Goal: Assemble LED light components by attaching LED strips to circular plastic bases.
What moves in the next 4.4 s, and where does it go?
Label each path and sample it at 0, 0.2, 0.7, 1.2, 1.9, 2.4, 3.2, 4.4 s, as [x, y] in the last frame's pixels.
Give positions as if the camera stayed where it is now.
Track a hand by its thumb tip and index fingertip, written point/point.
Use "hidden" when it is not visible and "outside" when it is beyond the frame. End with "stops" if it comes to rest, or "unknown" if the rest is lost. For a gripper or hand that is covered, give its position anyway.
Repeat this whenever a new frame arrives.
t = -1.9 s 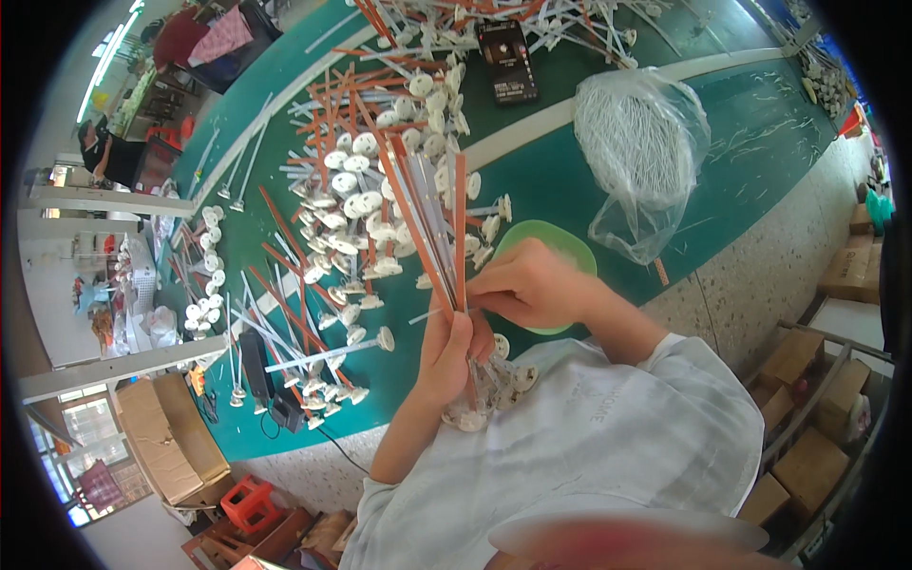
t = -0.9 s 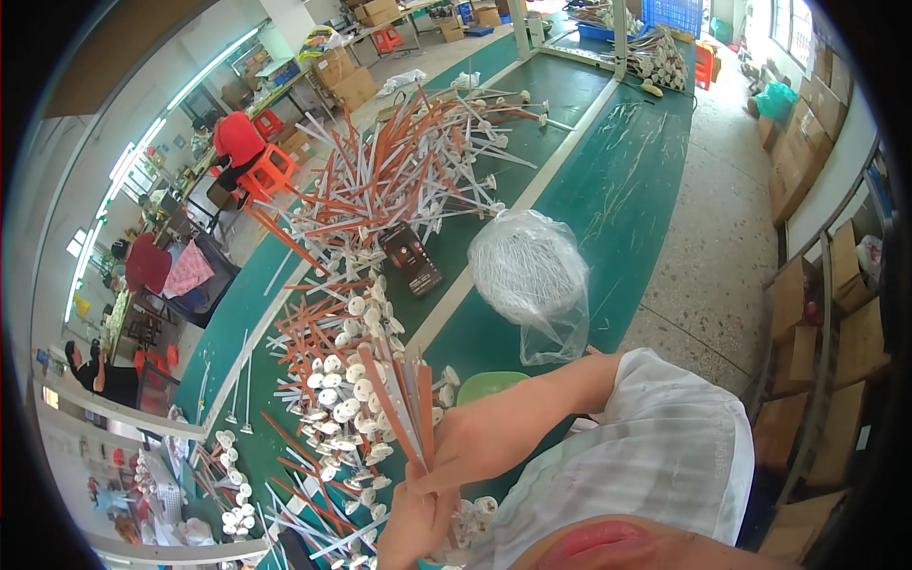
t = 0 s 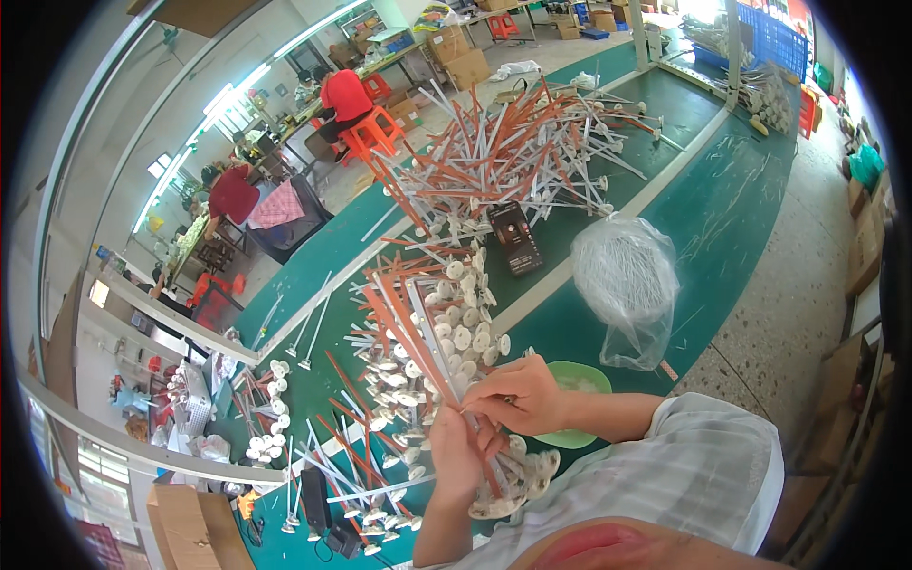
bundle of LED strips with round bases: [452, 399] [443, 396] [448, 409] [465, 415] [460, 414] [461, 407] [459, 406] [485, 413]
white twist tie: [465, 410] [463, 412] [461, 416] [482, 435] [471, 431] [471, 419] [473, 421] [490, 433]
left hand: [463, 406]/[480, 389] [453, 407]/[453, 382] [454, 421]/[469, 416] [468, 427]/[472, 426] [463, 429]/[467, 431] [466, 423]/[468, 424] [464, 421]/[466, 423] [497, 427]/[491, 424]
right hand: [483, 403]/[475, 402] [477, 410]/[469, 404] [491, 419]/[480, 412] [481, 425]/[485, 437] [480, 434]/[477, 431] [487, 424]/[478, 413] [486, 434]/[483, 412] [493, 434]/[518, 442]

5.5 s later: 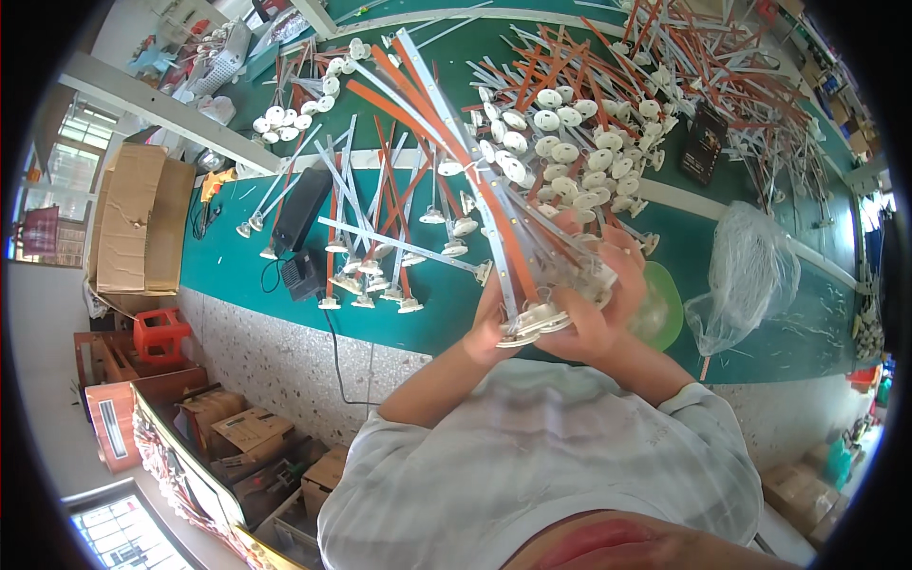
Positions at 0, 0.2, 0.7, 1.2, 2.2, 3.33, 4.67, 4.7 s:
bundle of LED strips with round bases: [492, 207] [468, 206] [289, 81] [304, 56] hidden hidden hidden hidden
bundle of LED strips with round bases: hidden hidden hidden hidden hidden [413, 122] [316, 197] [320, 195]
white twist tie: [472, 168] [448, 174] hidden hidden hidden hidden hidden hidden
left hand: [506, 308]/[564, 213] [516, 318]/[520, 204] [318, 109]/[281, 87] [323, 79]/[290, 62] [377, 220]/[341, 243] [437, 141]/[431, 140] [302, 147]/[288, 145] [305, 151]/[294, 149]
right hand: [533, 293]/[569, 287] [516, 296]/[543, 268] [694, 245]/[735, 222] [738, 288]/[750, 281] [729, 278]/[734, 272] [742, 297]/[747, 289] [716, 290]/[720, 283] [715, 289]/[719, 282]

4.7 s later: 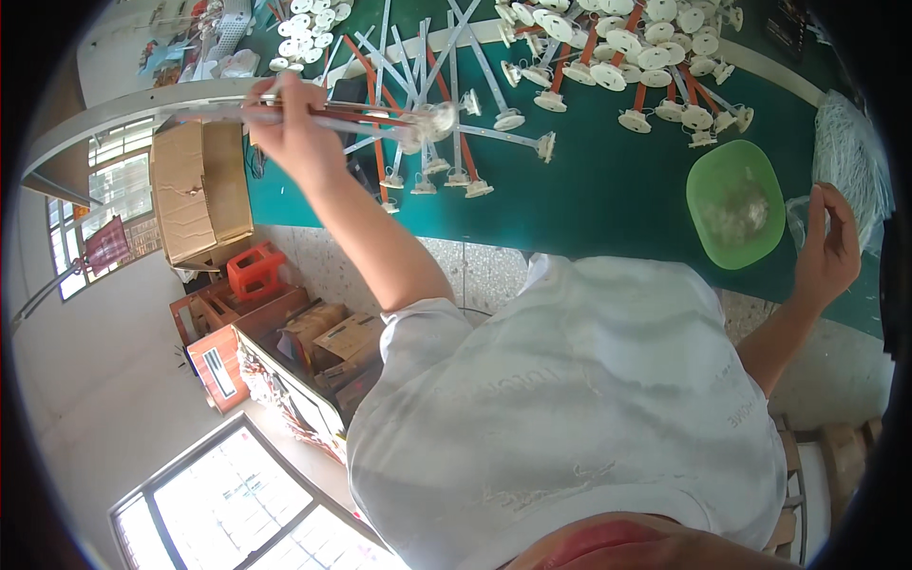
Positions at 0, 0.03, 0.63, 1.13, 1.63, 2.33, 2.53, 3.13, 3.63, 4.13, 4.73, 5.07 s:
bundle of LED strips with round bases: [328, 117] [333, 113] [324, 117] [338, 129] [282, 266] [341, 280] [348, 307] [358, 300] [368, 304] [364, 294] stops
small bunch of LED strips with round bases: hidden hidden hidden hidden hidden hidden [419, 83] [444, 65] [440, 52] [484, 56] [448, 58] [459, 49]
left hand: [294, 77]/[280, 82] [300, 79]/[290, 81] [297, 106]/[324, 94] [299, 135]/[323, 113] [242, 303]/[262, 289] [334, 268]/[355, 270] [328, 307]/[358, 303] [340, 291]/[365, 296] [346, 298]/[368, 306] [347, 283]/[371, 291] stops
right hand: [821, 194]/[825, 187] [820, 193]/[824, 185] [794, 181]/[799, 173] [525, 94]/[487, 59] [551, 23]/[536, 15] [461, 260]/[461, 233] [432, 93]/[454, 72] [449, 64]/[464, 63] [419, 46]/[430, 49] [472, 58]/[482, 46] [460, 73]/[470, 56] [453, 53]/[466, 56]

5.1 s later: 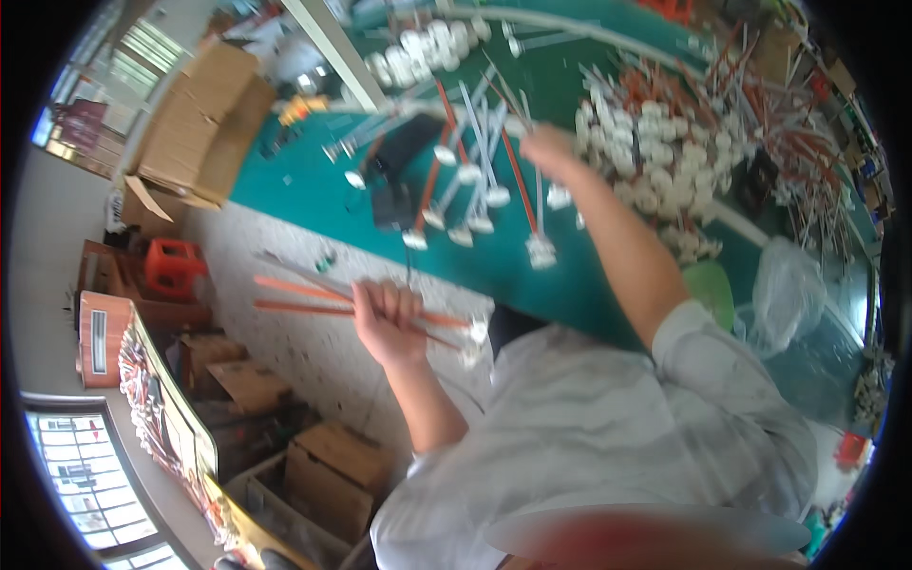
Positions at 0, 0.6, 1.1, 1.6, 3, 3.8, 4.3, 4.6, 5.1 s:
bundle of LED strips with round bases: [370, 304] [375, 313] [439, 254] [498, 207] [582, 197] [592, 207] [640, 205] [640, 231] [710, 243]
small bunch of LED strips with round bases: [533, 142] [518, 147] [541, 136] [584, 188] hidden hidden hidden hidden hidden
left hand: [358, 283]/[382, 307] [355, 287]/[380, 315] [415, 220]/[436, 260] [532, 194]/[524, 174] [585, 132]/[573, 122] [624, 150]/[620, 211] [628, 332]/[629, 255] [640, 323]/[640, 296] [701, 268]/[691, 287]
right hand: [530, 142]/[533, 151] [514, 163]/[517, 154] [536, 129]/[535, 145] [570, 189]/[580, 179] [559, 229]/[546, 168] [553, 231]/[570, 176] [657, 203]/[631, 241] [645, 234]/[629, 235] [733, 246]/[720, 249]

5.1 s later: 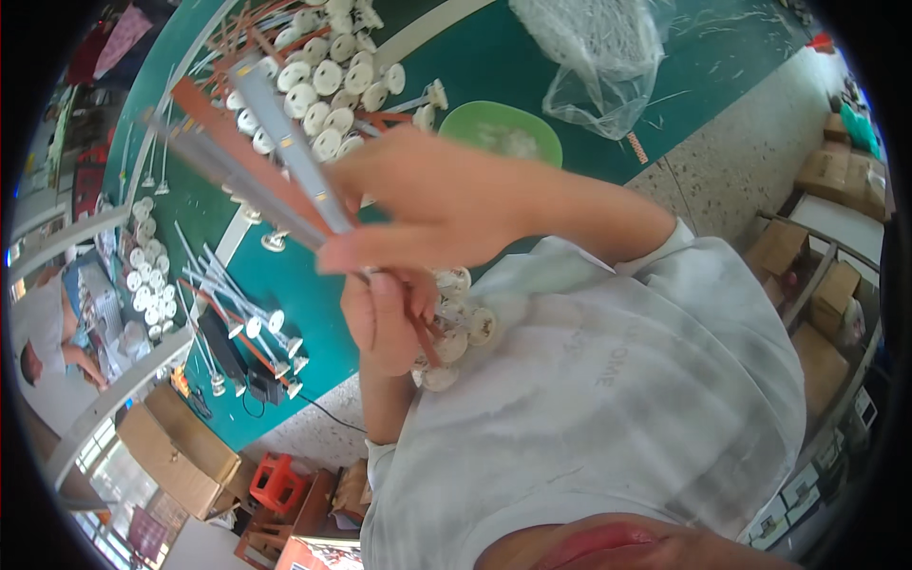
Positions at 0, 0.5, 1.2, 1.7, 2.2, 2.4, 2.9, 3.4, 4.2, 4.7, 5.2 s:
bundle of LED strips with round bases: [342, 242] [325, 255] [343, 269] [363, 249] [340, 281] [342, 282] [383, 259] [310, 282] [300, 241] [308, 239] [333, 244]
white twist tie: hidden [612, 43] [602, 15] [381, 273] [359, 253] [363, 259] [348, 284] [334, 311] [322, 265] [327, 265] [347, 258]
left hand: [370, 277]/[405, 268] [350, 278]/[380, 272] [372, 287]/[391, 238] [383, 270]/[372, 213] [348, 317]/[369, 238] [342, 307]/[370, 220] [408, 287]/[400, 234] [323, 326]/[338, 247] [303, 264]/[329, 217] [317, 259]/[342, 245] [341, 254]/[340, 244]
right hand: [346, 233]/[369, 203] [608, 46]/[609, 41] [612, 27]/[610, 20] [423, 270]/[393, 267] [376, 224]/[385, 218] [384, 247]/[397, 237] [442, 291]/[406, 297] [363, 285]/[349, 290] [374, 261]/[332, 253] [382, 259]/[341, 250] [370, 255]/[355, 248]

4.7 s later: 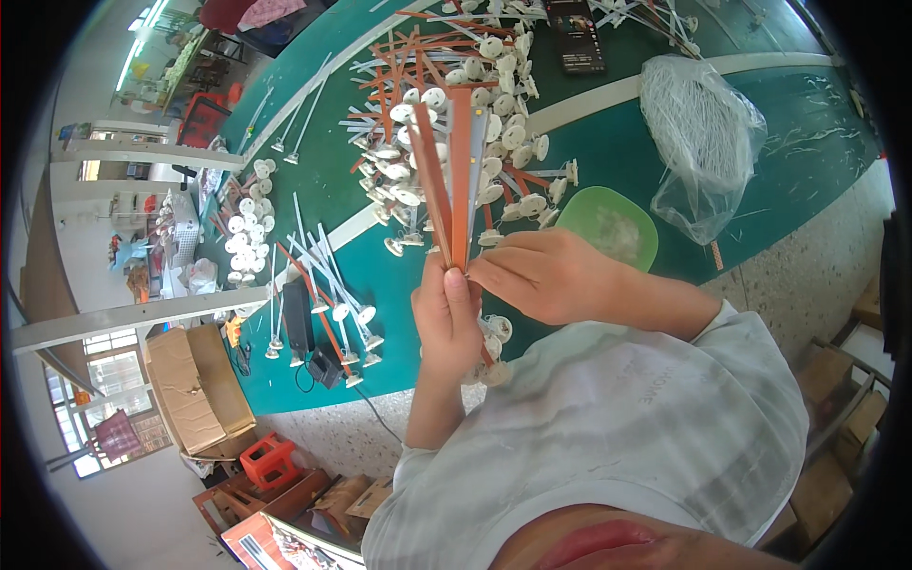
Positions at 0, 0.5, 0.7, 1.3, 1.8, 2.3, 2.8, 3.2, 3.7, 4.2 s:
bundle of LED strips with round bases: [455, 249] [470, 261] [490, 280] [468, 265] [481, 272] [468, 263] [471, 265] [481, 279] [357, 312] [385, 293]
white twist tie: [465, 275] [480, 276] [498, 308] [480, 292] [478, 295] [472, 283] hidden hidden hidden hidden
left hand: [457, 267]/[475, 265] [473, 272]/[472, 264] [485, 287]/[475, 273] [469, 278]/[464, 267] [475, 287]/[473, 273] [465, 277]/[466, 266] [477, 281]/[471, 273] [480, 298]/[484, 286] [321, 290]/[338, 296] [385, 280]/[401, 259]
right hand: [507, 286]/[483, 266] [498, 280]/[489, 270] [491, 284]/[489, 288] [503, 285]/[492, 275] [489, 285]/[486, 290] [494, 288]/[487, 280] [495, 286]/[488, 279] [491, 303]/[506, 303] [507, 353]/[484, 321] [473, 353]/[456, 338]

